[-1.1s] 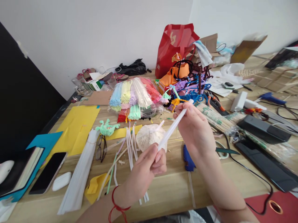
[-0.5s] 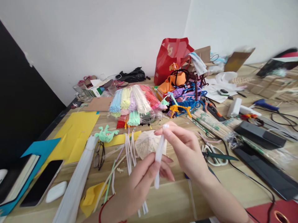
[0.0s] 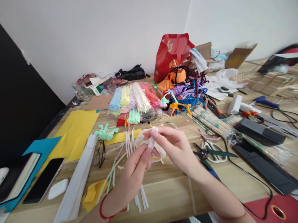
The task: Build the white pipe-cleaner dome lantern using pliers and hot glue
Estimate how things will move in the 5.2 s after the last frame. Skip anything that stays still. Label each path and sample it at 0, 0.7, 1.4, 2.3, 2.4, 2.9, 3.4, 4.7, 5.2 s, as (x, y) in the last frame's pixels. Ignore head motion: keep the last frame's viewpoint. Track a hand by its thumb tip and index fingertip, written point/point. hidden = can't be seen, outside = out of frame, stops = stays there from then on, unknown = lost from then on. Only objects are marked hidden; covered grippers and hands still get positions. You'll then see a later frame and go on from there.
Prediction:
folded white pipe cleaners: (151, 143) (158, 140) (127, 140) (133, 197) (148, 197) (128, 179) (120, 175) (103, 178) (104, 177)
green-handled pliers: (210, 157) (210, 157) (210, 157) (210, 157) (210, 157) (210, 157) (219, 168) (140, 171) (139, 172)
left hand: (152, 149)/(151, 165) (156, 155)/(164, 160) (130, 139)/(127, 130) (163, 176)/(160, 194) (165, 172)/(159, 191) (151, 156)/(147, 173) (138, 152)/(134, 166) (117, 155)/(117, 137) (129, 152)/(125, 153)
right hand: (151, 132)/(144, 139) (159, 122)/(153, 128) (150, 146)/(152, 158) (166, 174)/(157, 166) (176, 171)/(173, 150) (205, 163)/(213, 151) (211, 151)/(215, 142) (140, 198)/(133, 187) (137, 194)/(132, 182)

